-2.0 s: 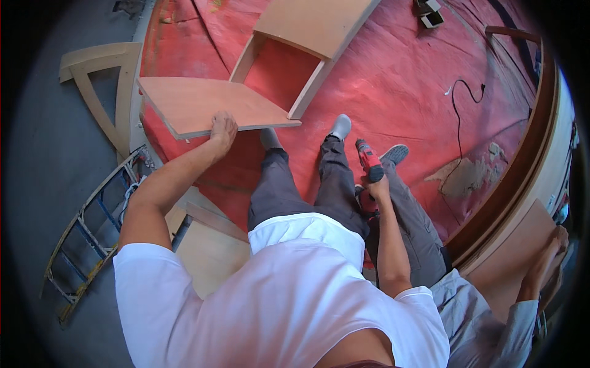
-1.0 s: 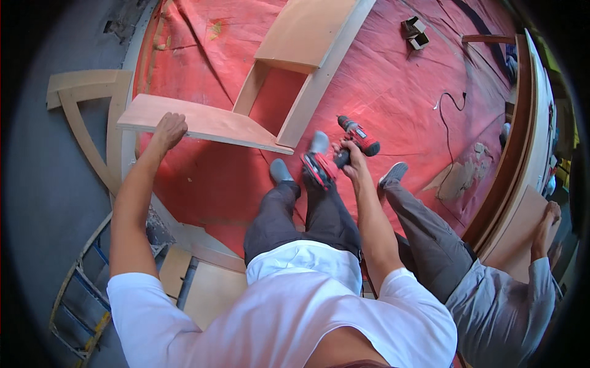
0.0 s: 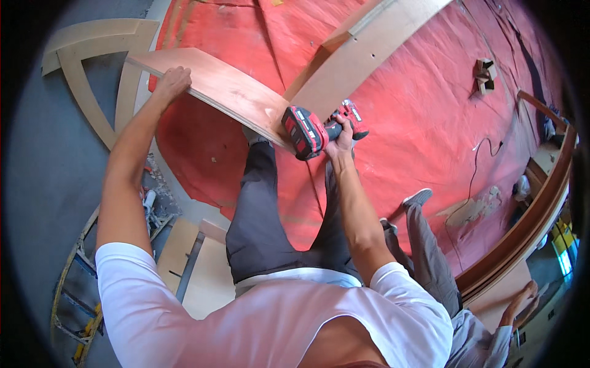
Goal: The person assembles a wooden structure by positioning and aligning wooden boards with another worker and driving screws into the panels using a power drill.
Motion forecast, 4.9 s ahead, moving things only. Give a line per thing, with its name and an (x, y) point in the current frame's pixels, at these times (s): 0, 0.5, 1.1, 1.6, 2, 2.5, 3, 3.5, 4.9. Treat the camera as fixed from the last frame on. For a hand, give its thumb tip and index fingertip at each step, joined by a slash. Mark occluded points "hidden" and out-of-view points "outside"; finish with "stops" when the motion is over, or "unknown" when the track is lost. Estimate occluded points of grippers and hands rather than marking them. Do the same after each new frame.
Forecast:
red cordless drill: (330, 129) (363, 176) (366, 179) (377, 182) (375, 182) (375, 182) (376, 184) (430, 189) (398, 210)
plywood end panel: (219, 90) (258, 116) (265, 120) (272, 117) (267, 117) (264, 118) (268, 119) (282, 116) (281, 118)
left hand: (186, 80)/(184, 82) (234, 115)/(232, 115) (299, 183)/(288, 194) (319, 183)/(315, 196) (320, 181)/(311, 185) (321, 179)/(311, 187) (324, 173)/(314, 187) (320, 170)/(312, 186) (302, 170)/(308, 164)
right hand: (343, 119)/(338, 115) (372, 164)/(371, 162) (375, 168)/(373, 167) (383, 172)/(376, 164) (381, 172)/(377, 166) (382, 172)/(376, 166) (381, 172)/(375, 165) (413, 194)/(414, 192) (392, 218)/(397, 211)

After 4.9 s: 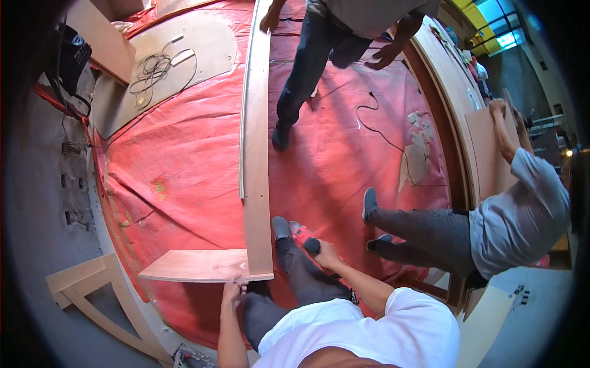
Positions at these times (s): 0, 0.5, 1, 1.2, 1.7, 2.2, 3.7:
red cordless drill: (308, 243) (337, 307) (320, 338) (312, 339) (304, 362) (288, 353) (261, 346)
plywood end panel: (205, 265) (173, 279) (202, 272) (204, 271) (202, 282) (205, 266) (205, 266)
left hand: (241, 281)/(243, 274) (279, 145)/(274, 132) (222, 275)/(223, 273) (197, 313)/(198, 311) (254, 278)/(257, 277) (202, 286)/(204, 288) (244, 295)/(248, 296)
right hand: (307, 252)/(310, 244) (333, 315)/(338, 314) (315, 342)/(318, 344) (307, 343)/(311, 345) (299, 364)/(304, 362) (282, 357)/(284, 360) (252, 353)/(256, 347)

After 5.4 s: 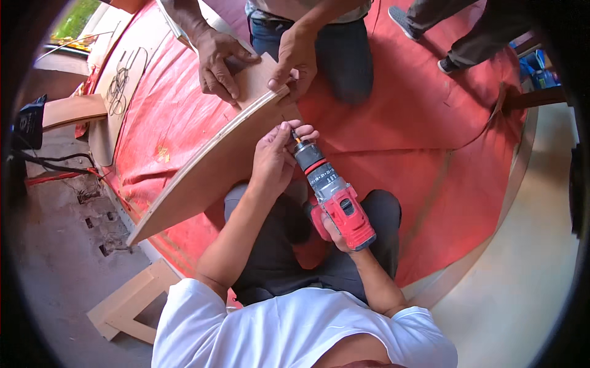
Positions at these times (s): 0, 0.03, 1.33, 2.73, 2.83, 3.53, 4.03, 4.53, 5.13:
red cordless drill: (336, 198) (337, 195) (340, 186) (336, 180) stops
black screw: (287, 123) (289, 122) (285, 112) (279, 108) (278, 108) (279, 102) stops
left hand: (284, 123)/(299, 123) (286, 122)/(301, 121) (281, 107)/(292, 108) (277, 107)/(288, 107) (276, 107)/(288, 108) (278, 105)/(291, 108) stops
right hand: (323, 219)/(322, 205) (323, 217)/(323, 203) (329, 207)/(333, 186) (329, 200)/(328, 189) (327, 201)/(328, 187) (328, 196)/(325, 188) (322, 196)/(325, 177) stops

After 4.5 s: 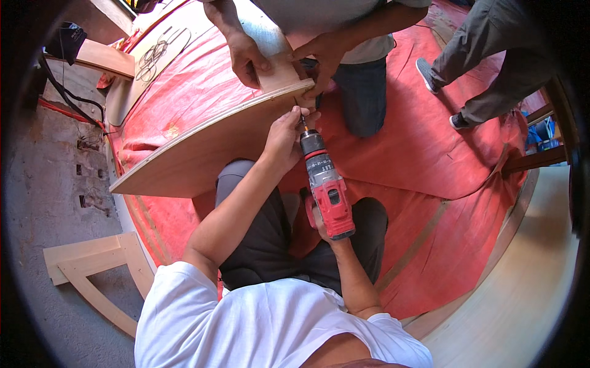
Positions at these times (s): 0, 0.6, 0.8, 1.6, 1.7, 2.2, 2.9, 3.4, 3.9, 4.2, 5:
red cordless drill: (328, 189) (329, 189) (329, 190) (333, 201) (336, 200) (342, 206) (337, 205) (330, 199) (326, 196) (325, 194) (300, 213)
black screw: (297, 103) (296, 103) (297, 104) (288, 112) (289, 113) (295, 116) (297, 112) (297, 109) (297, 108) (296, 105) (291, 104)
left hand: (297, 107)/(307, 114) (297, 108)/(307, 114) (298, 109)/(307, 115) (291, 118)/(304, 128) (291, 119)/(305, 129) (293, 123)/(308, 135) (299, 118)/(311, 130) (299, 115)/(309, 127) (299, 113)/(307, 122) (297, 111)/(307, 122) (290, 111)/(299, 118)
right hand: (312, 206)/(319, 191) (313, 207)/(318, 190) (312, 208)/(317, 191) (316, 220)/(319, 207) (320, 222)/(324, 206) (324, 224)/(328, 215) (318, 225)/(320, 213) (310, 216)/(314, 204) (310, 211)/(316, 196) (307, 210)/(312, 199) (305, 220)/(304, 208)

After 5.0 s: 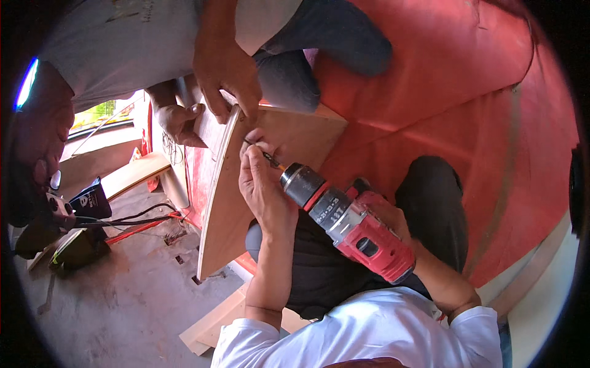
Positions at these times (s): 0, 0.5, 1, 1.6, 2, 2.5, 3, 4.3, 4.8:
red cordless drill: (350, 224) (345, 222) (334, 217) (345, 210) (348, 208) (345, 208) stops
black screw: (249, 143) (241, 141) (254, 133) (259, 126) (260, 124) (256, 126) (258, 129) (250, 130) (252, 131)
left hand: (254, 150)/(270, 146) (245, 149)/(265, 145) (253, 142)/(270, 143) (260, 136)/(277, 135) (260, 134)/(279, 133) (258, 135)/(274, 126) (259, 138)/(275, 135) (253, 138)/(271, 131) (254, 142)/(274, 138)
right hand: (358, 229)/(353, 215) (354, 230)/(349, 216) (345, 227)/(345, 211) (352, 228)/(353, 206) (355, 219)/(355, 205) (353, 216)/(351, 204) (353, 216)/(351, 204) (346, 218)/(344, 202) (345, 219)/(345, 202)

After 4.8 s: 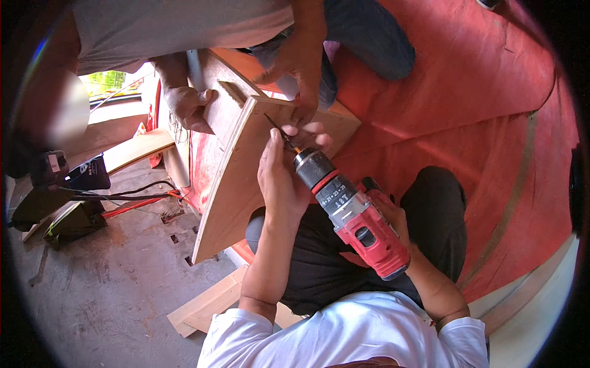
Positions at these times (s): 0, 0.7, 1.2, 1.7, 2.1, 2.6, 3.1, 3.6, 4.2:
red cordless drill: (355, 216) (358, 225) (352, 217) (351, 219) (352, 222) (369, 215) (371, 212) (373, 209) (367, 210)
black screw: (270, 120) (260, 128) (257, 127) (263, 126) (272, 126) (265, 125) (267, 119) (267, 117) (278, 118)
left hand: (271, 133)/(294, 131) (261, 140)/(278, 134) (258, 136)/(274, 131) (284, 148)/(302, 135) (281, 149)/(301, 155) (264, 133)/(290, 124) (266, 127)/(290, 120) (266, 124)/(290, 119) (284, 134)/(316, 125)
right hand: (356, 226)/(358, 208) (358, 232)/(357, 219) (354, 228)/(354, 218) (355, 230)/(351, 216) (353, 231)/(353, 219) (359, 242)/(362, 211) (364, 232)/(365, 217) (365, 228)/(367, 211) (362, 236)/(365, 215)

